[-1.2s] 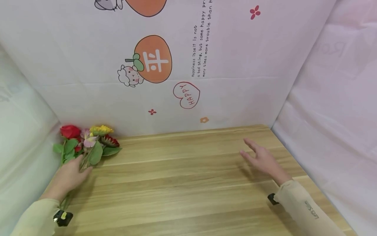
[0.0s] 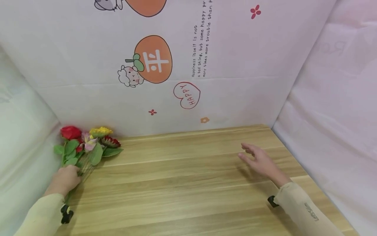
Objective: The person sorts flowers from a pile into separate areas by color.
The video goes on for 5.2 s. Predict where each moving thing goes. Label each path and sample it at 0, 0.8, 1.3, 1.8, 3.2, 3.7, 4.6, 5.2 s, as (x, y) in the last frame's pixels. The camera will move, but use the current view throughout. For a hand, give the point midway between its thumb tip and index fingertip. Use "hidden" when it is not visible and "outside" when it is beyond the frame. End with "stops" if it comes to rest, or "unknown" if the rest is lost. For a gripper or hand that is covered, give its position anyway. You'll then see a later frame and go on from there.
yellow flower with stem: (101, 133) (101, 132) (105, 128) (121, 114) (158, 107) (172, 109) (175, 110) (218, 108)
left hand: (83, 175) (84, 170) (88, 164) (110, 154) (186, 148) (186, 142) (188, 139) (148, 157)
right hand: (244, 149) (242, 150) (242, 151) (238, 153) (193, 169) (193, 173) (193, 163) (237, 154)

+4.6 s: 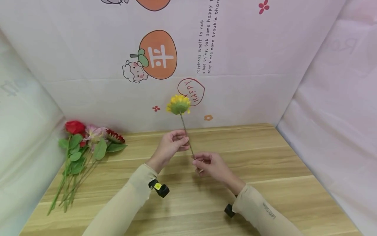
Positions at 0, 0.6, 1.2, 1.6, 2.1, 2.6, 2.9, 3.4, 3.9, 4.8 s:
yellow flower with stem: (179, 107) (222, 106) (252, 119) (260, 125) (258, 126) (260, 126) stops
left hand: (191, 136) (152, 153) (104, 168) (89, 174) (81, 179) (82, 182) (82, 182) (82, 183) (86, 179) (82, 171)
right hand: (196, 160) (241, 152) (271, 157) (277, 160) (277, 161) (278, 162) (277, 162) (277, 162) (277, 162) (279, 159)

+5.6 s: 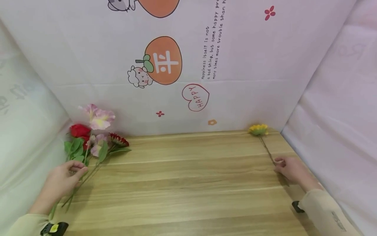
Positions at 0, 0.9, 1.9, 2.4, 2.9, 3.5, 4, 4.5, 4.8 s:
pink flower with stem: (99, 118) (147, 104) (188, 97) (188, 99) (190, 101) (204, 102) (221, 105) (226, 115) (226, 117)
left hand: (90, 168) (146, 156) (192, 152) (193, 146) (195, 145) (190, 147) (167, 154) (140, 158) (128, 160)
right hand: (278, 164) (236, 166) (192, 177) (192, 178) (193, 173) (206, 166) (226, 163) (235, 167) (236, 168)

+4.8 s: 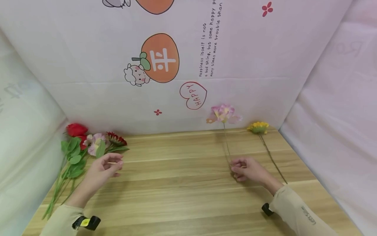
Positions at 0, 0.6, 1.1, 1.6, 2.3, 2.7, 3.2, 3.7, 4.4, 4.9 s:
pink flower with stem: (224, 115) (223, 123) (220, 131) stops
left hand: (126, 159) (106, 168) (95, 173) (88, 174) (72, 169) (65, 174) unknown

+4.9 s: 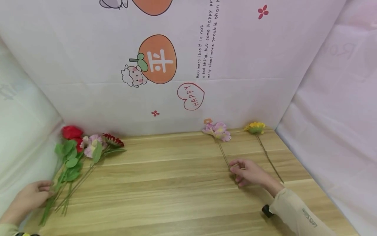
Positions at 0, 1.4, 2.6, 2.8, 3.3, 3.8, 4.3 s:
red rose with leafy stem: hidden (102, 106) (151, 99) (158, 99) (164, 99) (161, 106) (165, 107)
right hand: (233, 168) (231, 166) (196, 175) (187, 179) (173, 182) (175, 188) (175, 178)

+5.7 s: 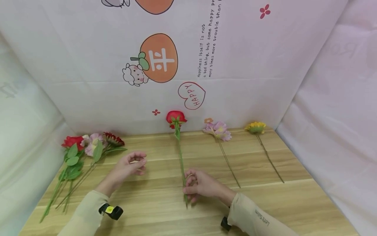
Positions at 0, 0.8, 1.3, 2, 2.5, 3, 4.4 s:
red rose with leafy stem: (176, 120) (177, 133) (176, 133) (172, 134) stops
left hand: (150, 159) (127, 162) (115, 166) (85, 171) (68, 170) (66, 177) (61, 183)
right hand: (187, 185) (191, 182) (192, 179) (192, 181) (192, 180) (193, 181) (193, 183)

